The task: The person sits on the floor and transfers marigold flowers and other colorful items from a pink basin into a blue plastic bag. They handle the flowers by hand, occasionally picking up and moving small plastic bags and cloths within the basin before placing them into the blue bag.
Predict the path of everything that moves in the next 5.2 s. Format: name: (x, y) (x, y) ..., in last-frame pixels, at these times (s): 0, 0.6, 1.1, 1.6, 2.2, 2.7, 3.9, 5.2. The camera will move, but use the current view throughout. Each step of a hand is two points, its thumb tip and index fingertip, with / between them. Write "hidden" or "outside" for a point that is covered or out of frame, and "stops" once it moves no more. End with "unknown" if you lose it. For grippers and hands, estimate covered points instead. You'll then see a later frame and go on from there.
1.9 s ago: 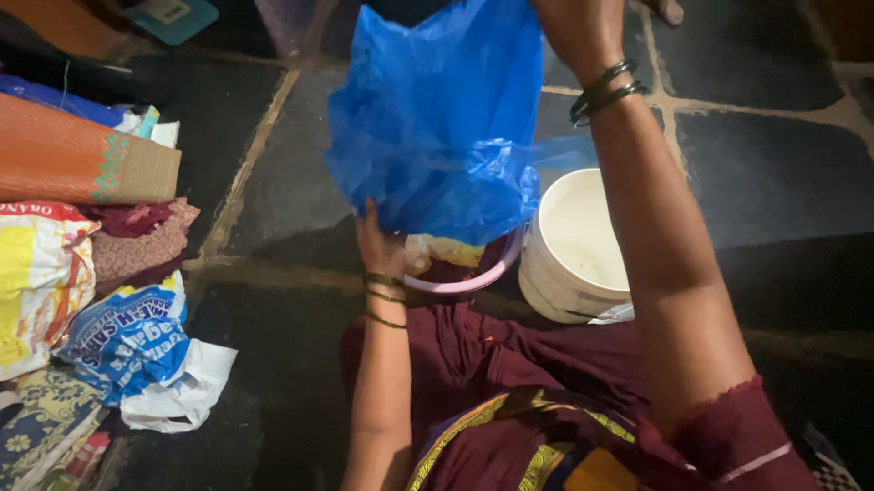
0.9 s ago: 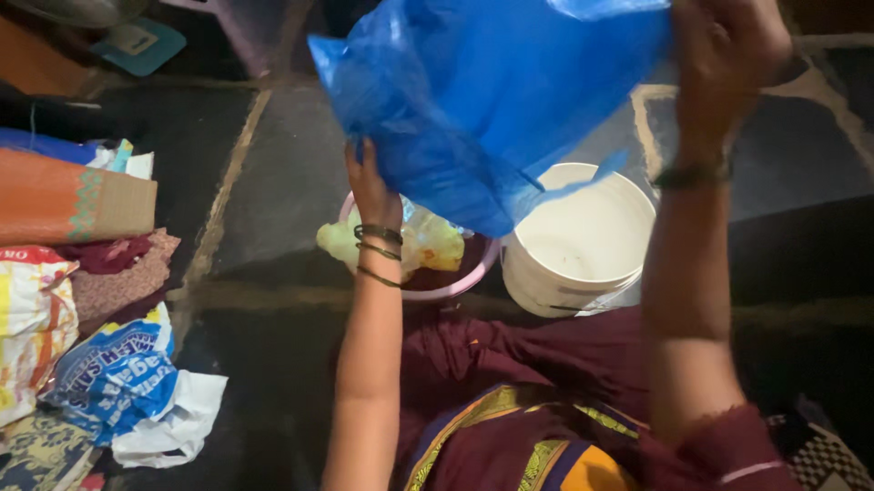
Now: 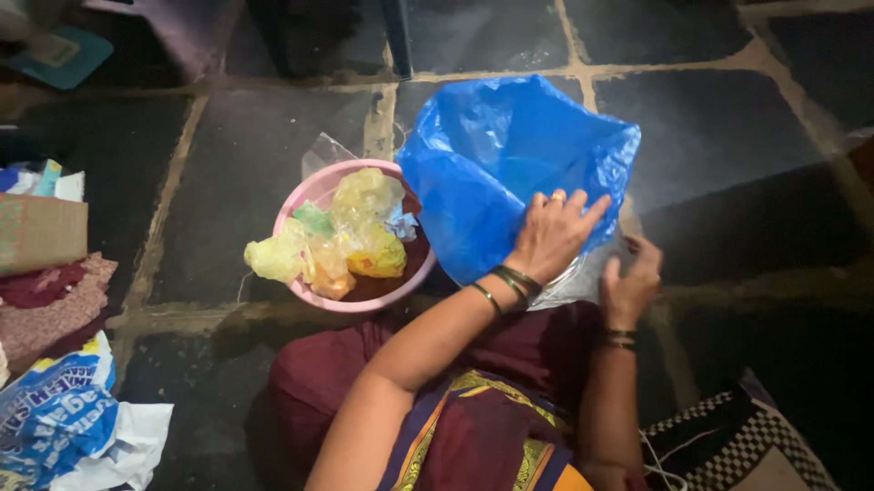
large blue plastic bag: (516, 170) (521, 185) (523, 182) (517, 224) (534, 219) (535, 241) (539, 246) (548, 276)
left hand: (583, 220)/(608, 197) (448, 222)/(412, 202) (454, 250)/(455, 237) (466, 297)/(464, 284) (445, 241)/(444, 232) (455, 272)/(448, 261) (488, 271)/(462, 245) (462, 283)/(473, 283)
right hand: (606, 258)/(620, 234) (594, 256)/(613, 242) (610, 240)/(629, 227) (621, 270)/(619, 256) (616, 185)/(608, 184) (613, 215)/(618, 216) (483, 288)/(480, 272) (505, 301)/(503, 301)

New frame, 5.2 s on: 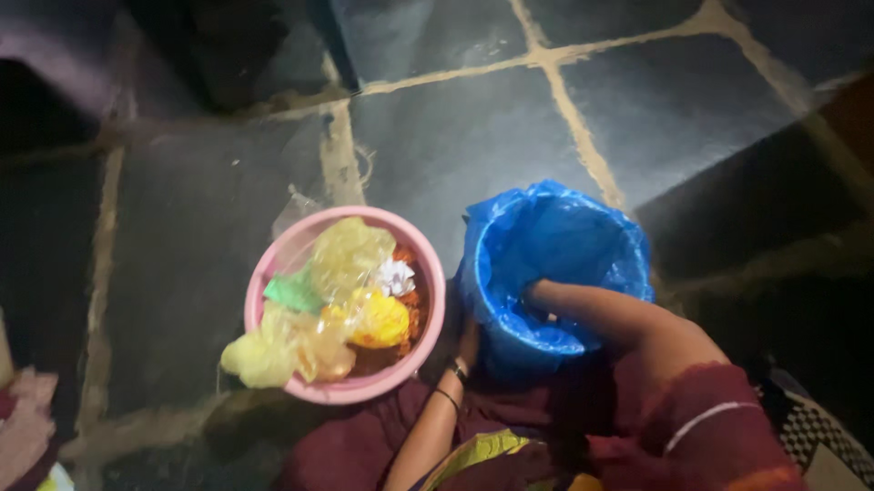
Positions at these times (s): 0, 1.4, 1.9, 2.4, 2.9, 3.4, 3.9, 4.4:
clear plastic bag: (303, 232) (301, 249) (402, 313) (452, 316) (516, 271) hidden hidden hidden
small pale green plastic bag: (259, 355) (259, 355) (259, 355) (259, 355) (259, 355) (225, 371) (336, 292) (502, 253)
left hand: (475, 312)/(485, 305) (318, 301)/(313, 293) (372, 364)/(381, 360) (401, 351)/(351, 324) (209, 403)/(186, 413) (266, 377)/(237, 366) (366, 351)/(343, 326) (458, 350)/(448, 311)
right hand: (520, 316)/(517, 314) (490, 334)/(488, 289) (441, 381)/(404, 278) (472, 325)/(453, 302) (503, 255)/(485, 244) (508, 294)/(482, 280) (467, 311)/(439, 245) (513, 268)/(494, 242)

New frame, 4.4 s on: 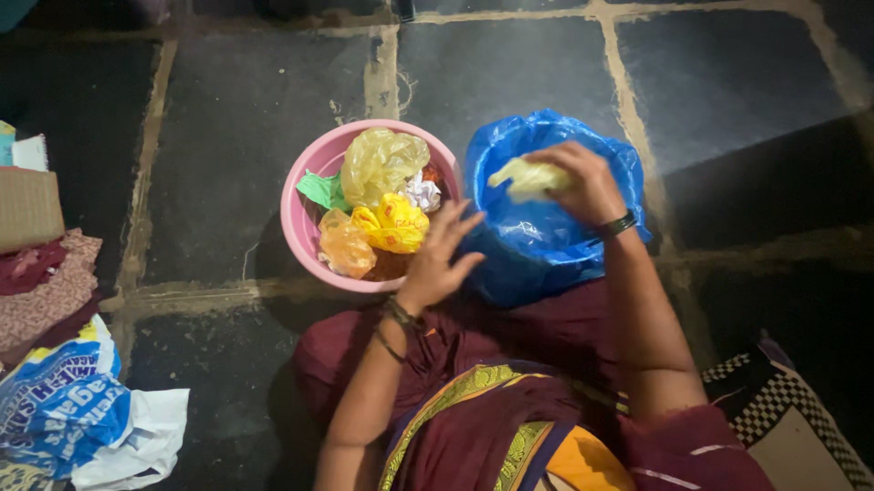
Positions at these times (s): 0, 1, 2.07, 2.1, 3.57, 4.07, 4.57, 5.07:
small pale green plastic bag: (533, 177) hidden (537, 204) (537, 204) (537, 204) (537, 204) (537, 204) hidden
orange marigold garland: (392, 265) (392, 265) (434, 230) (434, 229) (440, 140) (497, 157) (628, 120) (538, 202)
left hand: (477, 258)/(474, 219) (364, 258)/(358, 254) (416, 256)/(401, 224) (417, 256)/(400, 224) (378, 143)/(352, 100) (464, 106)/(421, 46) (462, 211)/(428, 170) (396, 261)/(382, 243)
right hand: (540, 192)/(528, 162) (507, 224)/(511, 218) (427, 239)/(429, 219) (428, 236)/(429, 219) unknown

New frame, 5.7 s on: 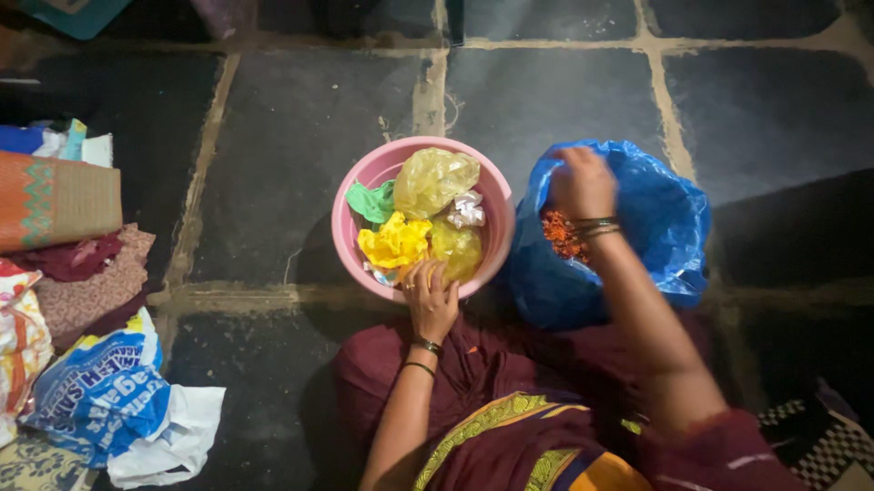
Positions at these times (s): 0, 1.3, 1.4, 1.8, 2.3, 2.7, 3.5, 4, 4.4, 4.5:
translucent olive-yellow plastic bag: (434, 180) (456, 247) (460, 254) (466, 250) (462, 256) (509, 274) (569, 210) (568, 213) (560, 205) (560, 205)
bright yellow plastic bag: (393, 241) (393, 241) (393, 241) (393, 241) (393, 241) (393, 241) (394, 237) (391, 224) (420, 207) (440, 222)
left hand: (455, 282)/(444, 262) (454, 268)/(436, 250) (462, 269)/(444, 247) (446, 260)/(471, 247) (474, 274)/(439, 236) (523, 284)/(486, 223) (403, 262)/(373, 242) (391, 241)/(374, 230) (414, 242)/(388, 234) (428, 250)/(406, 241)
right hand: (552, 172)/(552, 160) (466, 281)/(474, 228) (470, 276)/(475, 228) (478, 281)/(480, 258) (478, 306)/(466, 252) (518, 307)/(506, 259) (577, 257)/(567, 224) (594, 234)/(584, 207) (554, 224)/(561, 191) (514, 251)/(528, 201)

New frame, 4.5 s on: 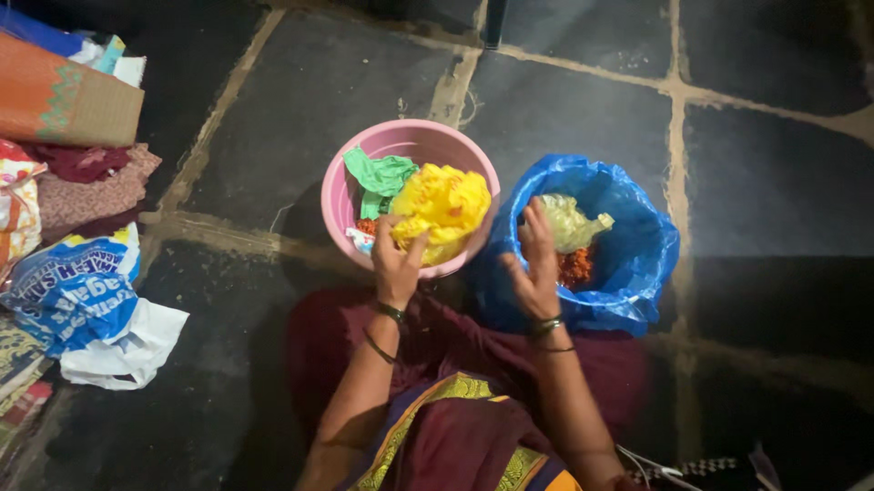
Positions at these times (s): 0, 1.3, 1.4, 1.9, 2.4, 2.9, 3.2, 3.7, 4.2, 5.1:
bright yellow plastic bag: (442, 207) (585, 253) (585, 251) (585, 253) (595, 251) (587, 264) (594, 273) (639, 250) (618, 214) (588, 245)
left hand: (426, 235)/(406, 222) (596, 268)/(581, 224) (590, 261)/(580, 226) (569, 262)/(577, 246) (575, 264)/(575, 234) (574, 270)/(580, 250) (583, 275)/(593, 249) (582, 300)/(558, 293) (566, 300)/(548, 300) (470, 216)/(451, 182)
right hand: (507, 254)/(532, 209) (573, 264)/(591, 245) (573, 261)/(594, 236) (567, 273)/(597, 223) (574, 267)/(603, 242) (568, 278)/(593, 230) (575, 280)/(588, 245) (631, 258)/(652, 235) (585, 239)/(606, 208) (603, 236)/(610, 217)

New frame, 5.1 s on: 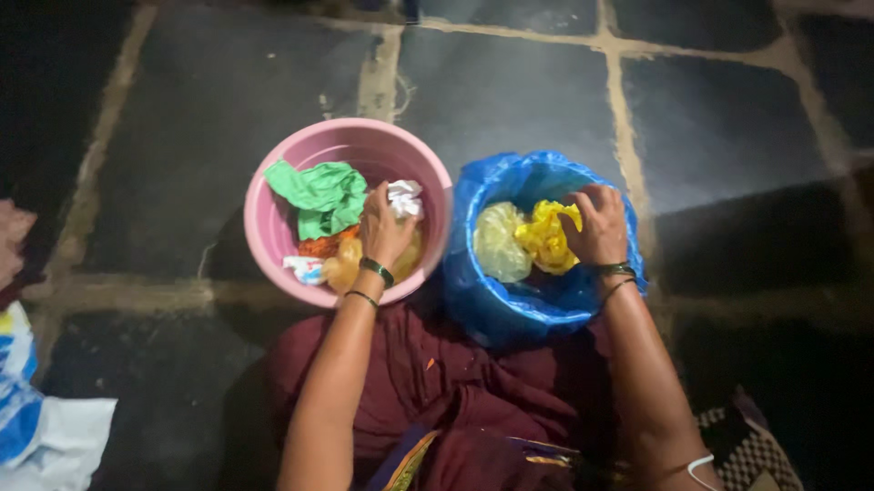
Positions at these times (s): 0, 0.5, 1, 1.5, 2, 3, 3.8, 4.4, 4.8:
bright yellow plastic bag: (549, 236) (564, 252) stops
crumpled white paper: (404, 198) (404, 198) (442, 181) (525, 257) (548, 209) (502, 242) (530, 219) stops
crumpled green cloth: (321, 195) (321, 195) (321, 195) (321, 195) (321, 195) (321, 195) (330, 194) (385, 230) (467, 232)
left hand: (415, 214)/(388, 180) (422, 245)/(423, 216) (447, 222)/(431, 180) (505, 299)/(498, 240) (498, 299)/(497, 258) (434, 258)/(408, 209) (357, 214)/(328, 186) (361, 272)/(341, 236) (436, 301)/(404, 243)
right hand: (562, 218)/(567, 198) (574, 225)/(565, 217) (582, 215)/(573, 213) (571, 241)/(573, 183) (543, 234)/(548, 187) (495, 251)/(505, 237) (505, 266)/(509, 228) (431, 252)/(429, 207) (458, 274)/(487, 205)

